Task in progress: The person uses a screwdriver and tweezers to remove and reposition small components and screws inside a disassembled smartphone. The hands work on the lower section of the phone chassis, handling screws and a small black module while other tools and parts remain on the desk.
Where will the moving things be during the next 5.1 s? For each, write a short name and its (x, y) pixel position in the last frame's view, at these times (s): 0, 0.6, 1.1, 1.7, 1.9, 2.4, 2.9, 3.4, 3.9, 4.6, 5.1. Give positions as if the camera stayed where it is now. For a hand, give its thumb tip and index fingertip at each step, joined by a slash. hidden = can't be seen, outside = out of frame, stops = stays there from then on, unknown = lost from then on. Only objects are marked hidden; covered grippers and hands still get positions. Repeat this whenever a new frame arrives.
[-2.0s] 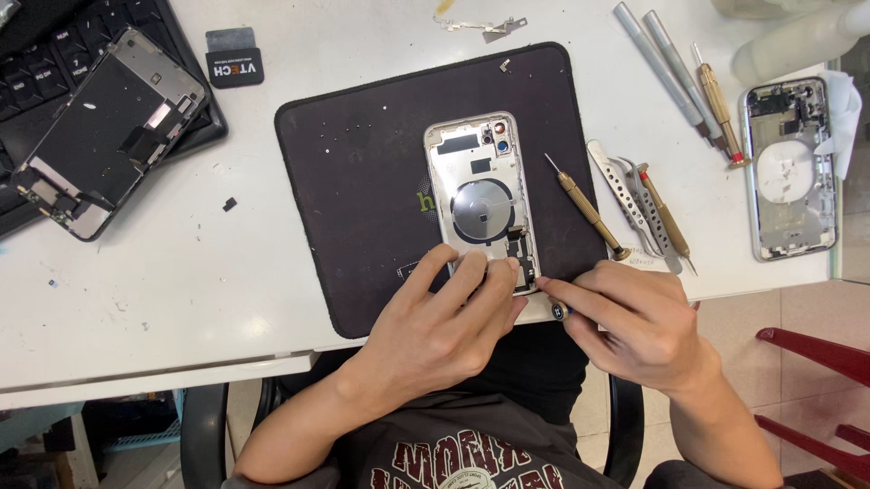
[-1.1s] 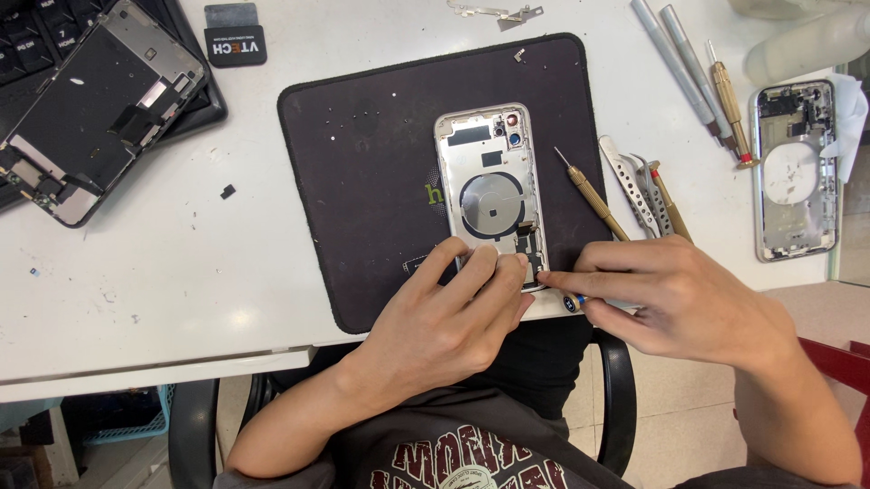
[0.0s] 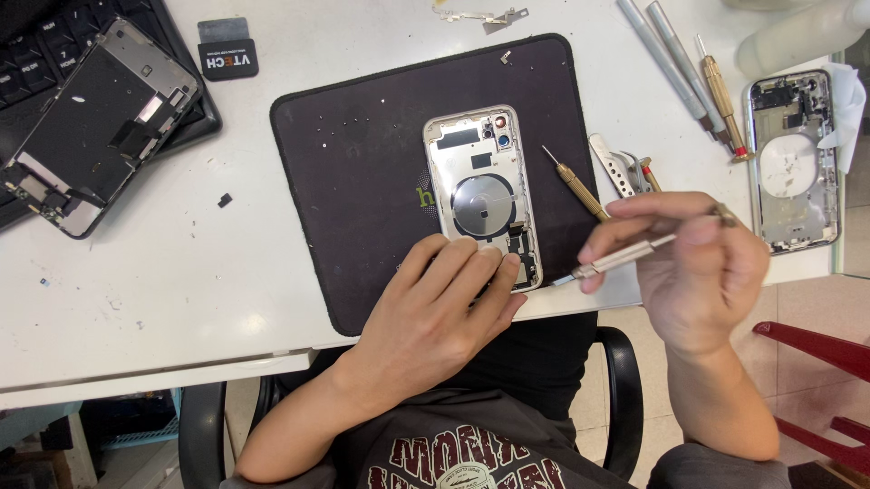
precision screwdriver with blue band: (632, 253) (637, 213) (669, 220) (671, 229) (679, 227) (677, 232) (631, 282) (602, 276) (566, 285) (566, 285) (571, 293)
left hand: (517, 300)/(508, 261) (496, 315)/(489, 275) (429, 308)/(414, 274) (423, 292)/(415, 273) (421, 294)/(414, 274) (428, 296)/(415, 277) (529, 324)/(523, 292) (523, 316)/(518, 289) (513, 313)/(524, 267) (505, 317)/(501, 269) (505, 308)/(513, 277)
right hand: (702, 234)/(632, 231) (633, 206)/(637, 180) (668, 202)/(676, 165) (671, 212)/(680, 169) (675, 212)/(686, 172) (635, 226)/(693, 172) (586, 284)/(682, 250) (566, 280)/(627, 245) (555, 302)/(575, 280) (563, 290)/(586, 282) (578, 295)/(589, 280)

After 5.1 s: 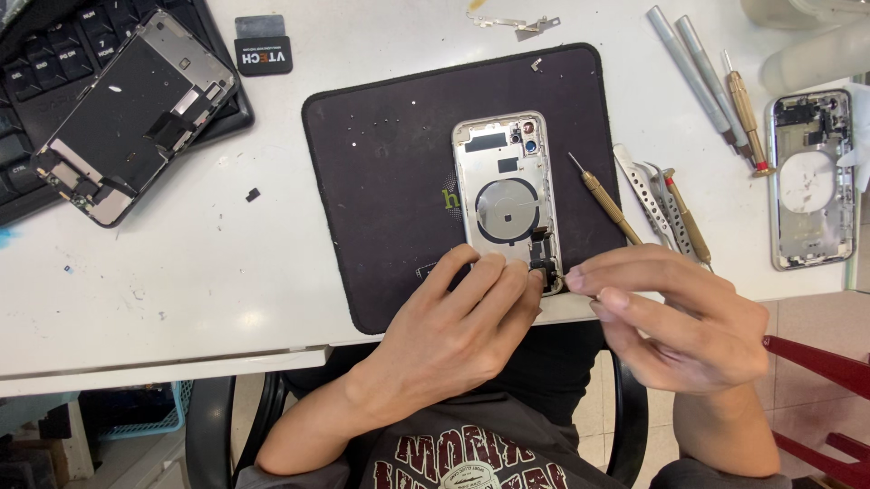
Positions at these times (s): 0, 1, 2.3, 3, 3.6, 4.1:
precision screwdriver with blue band: (587, 292) (581, 280) (629, 293) (625, 314) (620, 272) (619, 270)
left hand: (520, 306)/(529, 277) (527, 313)/(529, 286) (528, 317)/(533, 298) (523, 315)/(529, 294) (528, 310)/(530, 290) (541, 315)/(532, 284)
right hand: (592, 295)/(607, 279) (578, 298)/(601, 279) (619, 282)/(627, 264) (615, 310)/(708, 311) (605, 271)/(696, 209) (599, 268)/(684, 214)

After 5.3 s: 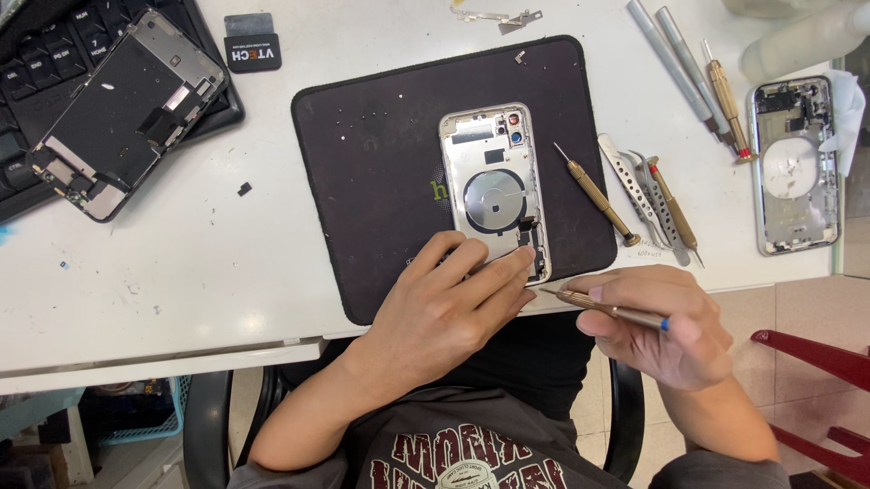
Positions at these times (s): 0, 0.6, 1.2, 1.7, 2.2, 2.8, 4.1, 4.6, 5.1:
precision screwdriver with blue band: (612, 308) (636, 292) (592, 286) (583, 290) (580, 299) (565, 286) (559, 298) (569, 295) (565, 303)
left hand: (525, 303)/(522, 271) (514, 296)/(538, 262) (514, 301)/(537, 267) (516, 301)/(534, 273) (513, 299)/(529, 272) (519, 295)/(539, 256) (505, 293)/(536, 256) (504, 297)/(535, 254) (514, 298)/(534, 241)
right hand: (586, 321)/(658, 300) (614, 307)/(721, 281) (567, 290)/(624, 278) (554, 298)/(595, 289) (568, 299)/(574, 301) (557, 303)/(581, 279) (540, 309)/(559, 298) (568, 292)/(565, 267) (561, 301)/(545, 273)

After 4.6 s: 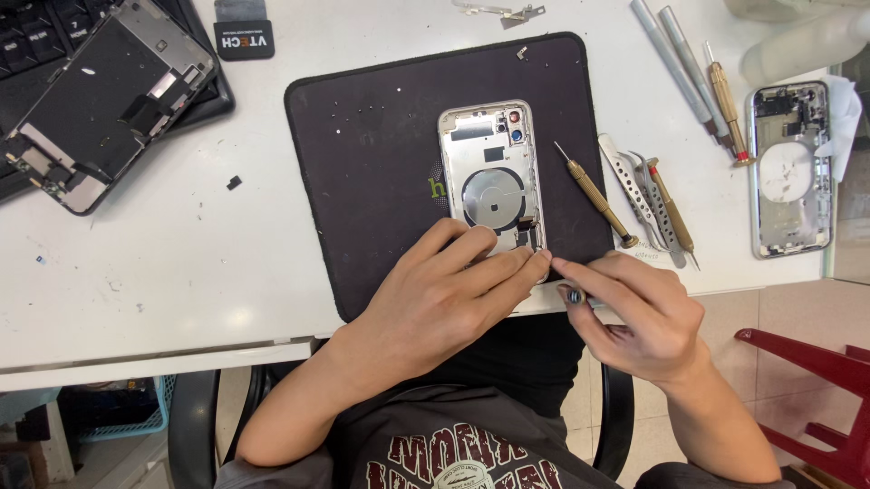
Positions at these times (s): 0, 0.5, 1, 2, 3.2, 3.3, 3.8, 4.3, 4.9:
precision screwdriver with blue band: (574, 295) (569, 303) (561, 303) (606, 252) (538, 268) (540, 272) (520, 302) (520, 302) (547, 313)
small black rectangular phone module: hidden hidden hidden (425, 256) (492, 264) (494, 265) (489, 274) (488, 274) (497, 269)
left hand: (510, 297)/(542, 253) (519, 297)/(542, 240) (488, 304)/(525, 253) (416, 280)/(397, 242) (489, 287)/(482, 261) (487, 284)/(479, 252) (474, 304)/(460, 270) (470, 301)/(464, 274) (472, 299)/(479, 274)
right hand: (573, 292)/(571, 267) (565, 301)/(550, 272) (562, 298)/(548, 268) (587, 241)/(588, 211) (529, 267)/(517, 236) (531, 272)/(514, 241) (516, 294)/(493, 269) (521, 295)/(490, 269) (541, 308)/(521, 274)

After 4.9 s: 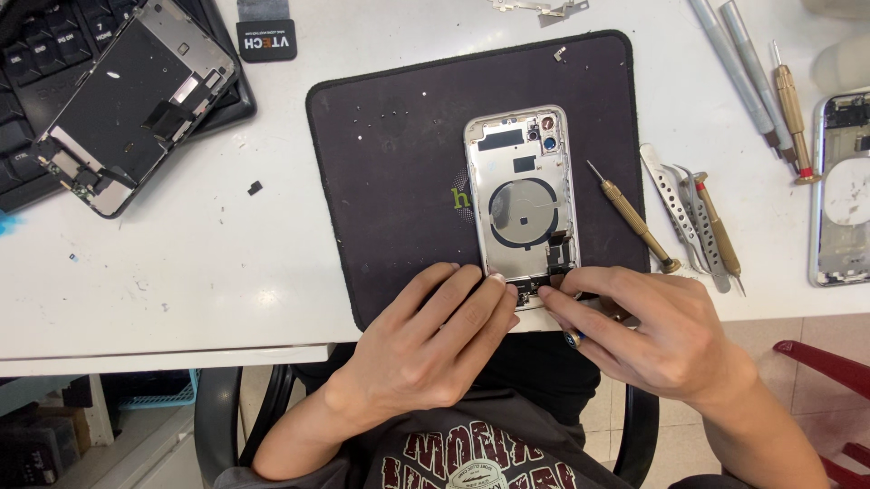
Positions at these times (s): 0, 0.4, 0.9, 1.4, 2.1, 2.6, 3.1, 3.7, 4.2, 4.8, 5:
precision screwdriver with blue band: (576, 337) (788, 321) (765, 297) (634, 291) (602, 314) stops
right hand: (569, 329)/(551, 295) (775, 275)/(730, 250) (769, 284)/(708, 270) (594, 293)/(666, 227) (561, 311)/(603, 290) (556, 307)/(604, 294) (556, 308)/(606, 282) (561, 307)/(623, 283) (559, 309)/(619, 285) (559, 309)/(618, 291) (562, 306)/(620, 293)

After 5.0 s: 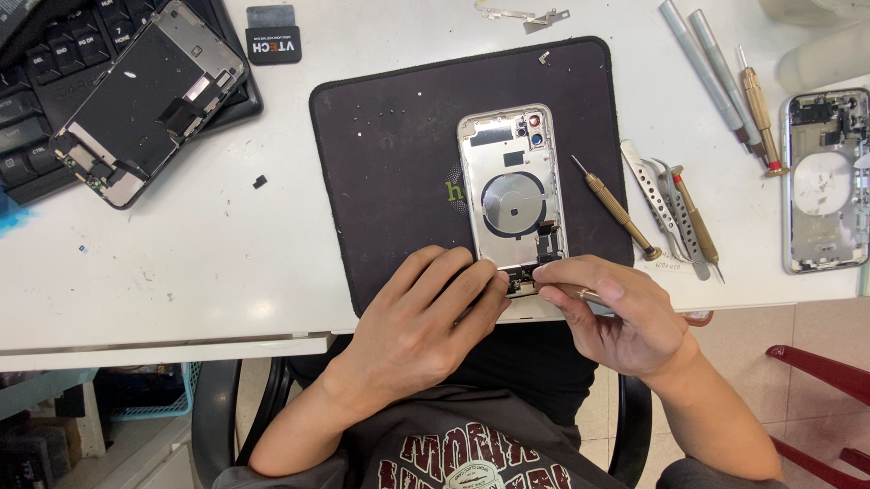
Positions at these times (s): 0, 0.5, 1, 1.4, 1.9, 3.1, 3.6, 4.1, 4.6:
precision screwdriver with blue band: (582, 292) (585, 290) (591, 288) (646, 258) (655, 246) (683, 244) (739, 230) (744, 227) (774, 226)
left hand: (499, 306)/(496, 278) (500, 307)/(495, 276) (501, 310)/(497, 280) (505, 310)/(498, 282) (506, 287)/(504, 265) (497, 305)/(487, 262) (501, 301)/(491, 282) (479, 306)/(488, 287) (481, 314)/(475, 292)
right hand: (550, 292)/(598, 269) (549, 290)/(598, 263) (551, 287)/(613, 263) (617, 258)/(720, 199) (628, 250)/(717, 193) (657, 242)/(762, 179) (707, 221)/(697, 234) (708, 219)/(698, 229) (732, 223)/(791, 173)

